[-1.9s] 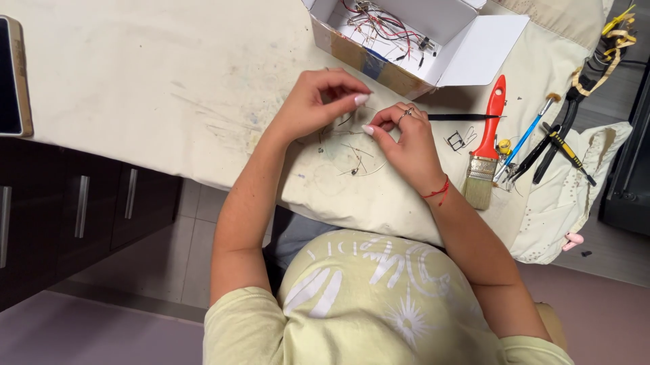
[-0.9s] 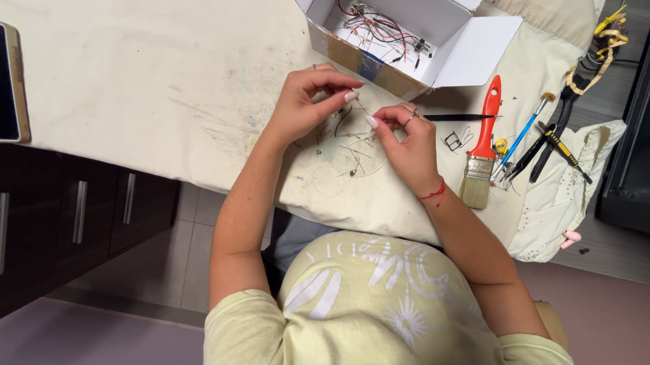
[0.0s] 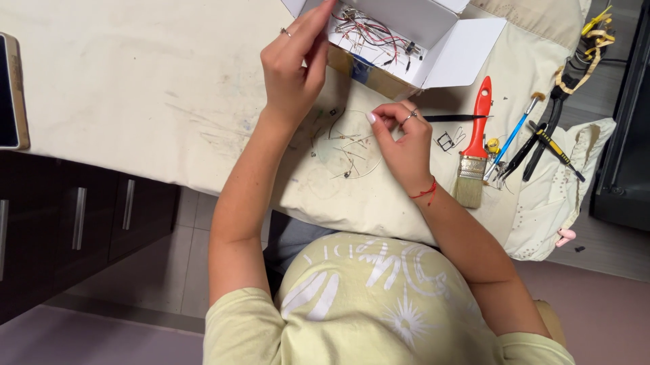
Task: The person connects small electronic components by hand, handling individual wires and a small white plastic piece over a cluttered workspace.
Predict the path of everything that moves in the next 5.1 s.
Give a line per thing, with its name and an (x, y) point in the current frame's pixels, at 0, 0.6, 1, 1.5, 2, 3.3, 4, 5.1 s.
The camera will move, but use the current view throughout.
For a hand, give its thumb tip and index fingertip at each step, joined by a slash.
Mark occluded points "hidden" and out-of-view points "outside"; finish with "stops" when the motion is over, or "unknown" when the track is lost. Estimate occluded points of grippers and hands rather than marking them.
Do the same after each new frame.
small resistor with bent wire leads: (347, 137) (347, 137) (344, 138) (347, 139) (353, 135) (360, 79) (377, 110) (388, 109)
left hand: (317, 31)/(331, 5) (290, 29)/(296, 12) (296, 29)/(303, 15) (301, 32)/(307, 17) (343, 65)/(349, 65) (345, 76)/(338, 68) (369, 109)/(367, 103) (379, 113)/(390, 107)
right hand: (374, 115)/(375, 117) (345, 140)/(350, 134) (347, 137)/(355, 137) (349, 139)/(357, 137) (360, 127)/(364, 128) (349, 135)/(356, 136) (382, 113)/(386, 114) (397, 104)/(400, 106)

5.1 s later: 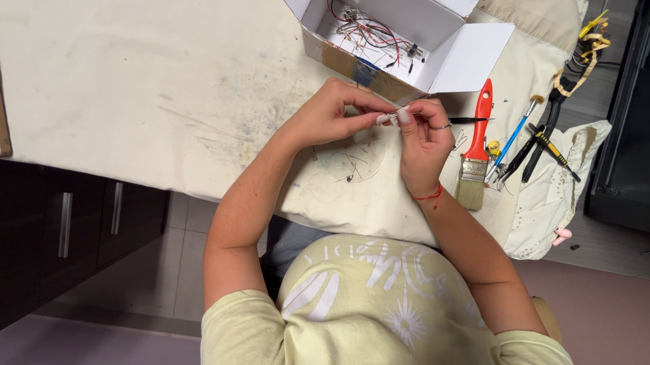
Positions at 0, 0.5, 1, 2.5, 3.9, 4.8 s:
left hand: (386, 119)/(397, 112) (382, 124)/(395, 117) (381, 129)/(391, 126) (385, 115)/(390, 110) (383, 108)/(373, 107) (379, 104)/(367, 103)

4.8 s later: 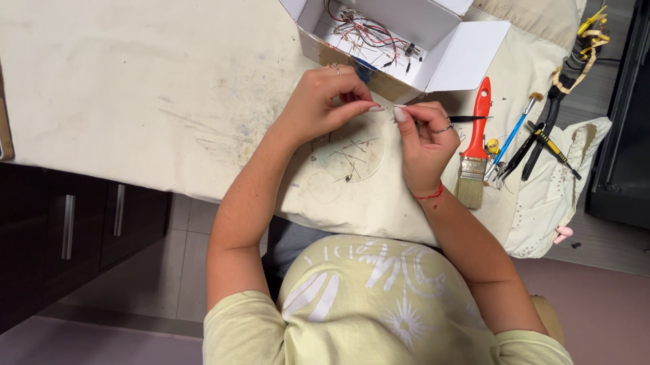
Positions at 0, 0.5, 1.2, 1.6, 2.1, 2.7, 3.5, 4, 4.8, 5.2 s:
left hand: (376, 105)/(365, 103) (383, 104)/(381, 100) (385, 106)/(383, 106) (385, 110)/(380, 110) (379, 105)/(381, 105) (383, 113)/(389, 110) (387, 120)/(390, 114) (385, 122)/(388, 118) (381, 120)/(386, 111) (381, 121)/(386, 109)
right hand: (399, 111)/(402, 111) (396, 110)/(398, 109) (404, 111)/(402, 118) (399, 115)/(398, 125) (418, 111)/(394, 107) (398, 109)/(400, 106) (401, 105)/(403, 104) (399, 105)/(404, 107) (411, 105)/(401, 105) (404, 107)/(401, 107)

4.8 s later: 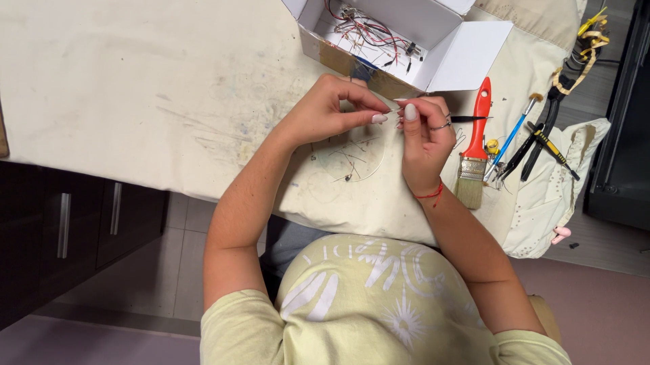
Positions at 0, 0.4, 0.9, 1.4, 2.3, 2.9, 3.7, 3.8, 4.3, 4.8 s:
small resistor with bent wire leads: (393, 111) (393, 109) (393, 116) (387, 72) hidden hidden hidden hidden hidden hidden
small resistor with thin wire leads: hidden hidden hidden (363, 146) (340, 156) (355, 135) (367, 120) (367, 120) (368, 120) (341, 86)
left hand: (381, 119)/(387, 110) (382, 120)/(387, 108) (384, 122)/(389, 116) (374, 75)/(380, 70) (324, 73)/(333, 62) (354, 102)/(358, 102) (357, 108)/(360, 101) (359, 109)/(362, 102) (358, 110)/(360, 97) (328, 83)/(334, 70)
right hand: (412, 104)/(402, 103) (405, 106)/(402, 106) (407, 110)/(402, 116) (433, 108)/(425, 112) (346, 150)/(349, 146) (363, 131)/(369, 131) (376, 122)/(385, 113) (377, 122)/(386, 115) (379, 119)/(392, 113) (396, 113)/(408, 109)

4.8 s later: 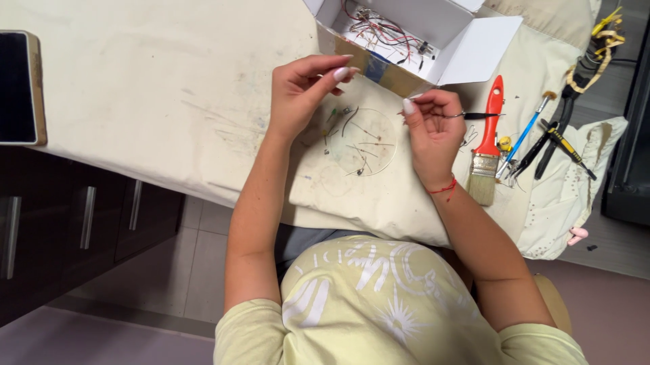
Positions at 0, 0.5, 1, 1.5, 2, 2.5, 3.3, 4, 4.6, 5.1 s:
small tan resistor with wire leads: (376, 138) (376, 138) (364, 132) (368, 127) (388, 115) (388, 107) (356, 22) (357, 34) hidden hidden
left hand: (342, 72)/(348, 60) (351, 30)/(374, 2) (325, 41)/(342, 31) (340, 46)/(352, 41) (382, 113)/(384, 109) (381, 101)/(376, 103) (345, 43)/(349, 24) (347, 49)/(353, 35) (363, 72)/(355, 87) (371, 81)/(361, 95)
right hand: (407, 104)/(420, 99) (408, 104)/(420, 98) (363, 134)/(369, 129) (371, 126)/(375, 128) (392, 111)/(395, 112) (399, 110)/(399, 114) (402, 108)/(402, 112) (373, 143)/(375, 139) (376, 145)/(380, 138) (376, 142)/(381, 137)

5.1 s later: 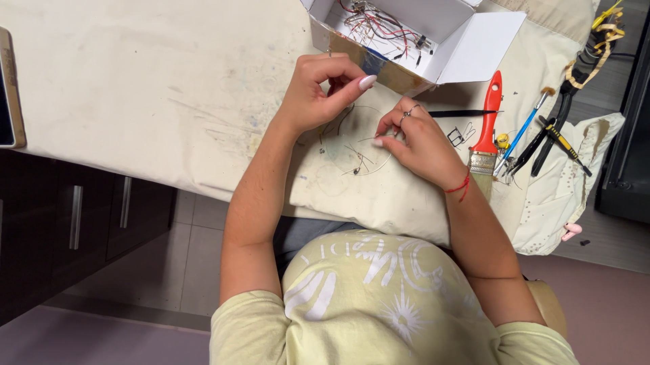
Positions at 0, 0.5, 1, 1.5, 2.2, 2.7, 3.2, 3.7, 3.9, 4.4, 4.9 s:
small component with long thin leads: (373, 139) (371, 138) (373, 137) (379, 127) (392, 109) (392, 106) (406, 105) (402, 108) (398, 109) (405, 104) (404, 99)
left hand: (371, 78)/(360, 92) (373, 82)/(365, 95) (376, 89)/(368, 97) (381, 102)/(376, 101) (385, 112)/(382, 112) (385, 101)/(375, 105) (398, 108)/(399, 107) (396, 106)/(393, 107) (391, 106)/(390, 105) (398, 104)/(396, 107) (392, 92)/(391, 95)
right hand: (375, 140)/(379, 134) (373, 134)/(377, 134) (376, 137)/(378, 135) (384, 126)/(386, 127) (391, 116)/(387, 119) (386, 124)/(392, 124) (391, 122)/(398, 119) (390, 125)/(397, 124) (389, 126)/(397, 127) (392, 120)/(398, 123) (396, 119)/(402, 126)

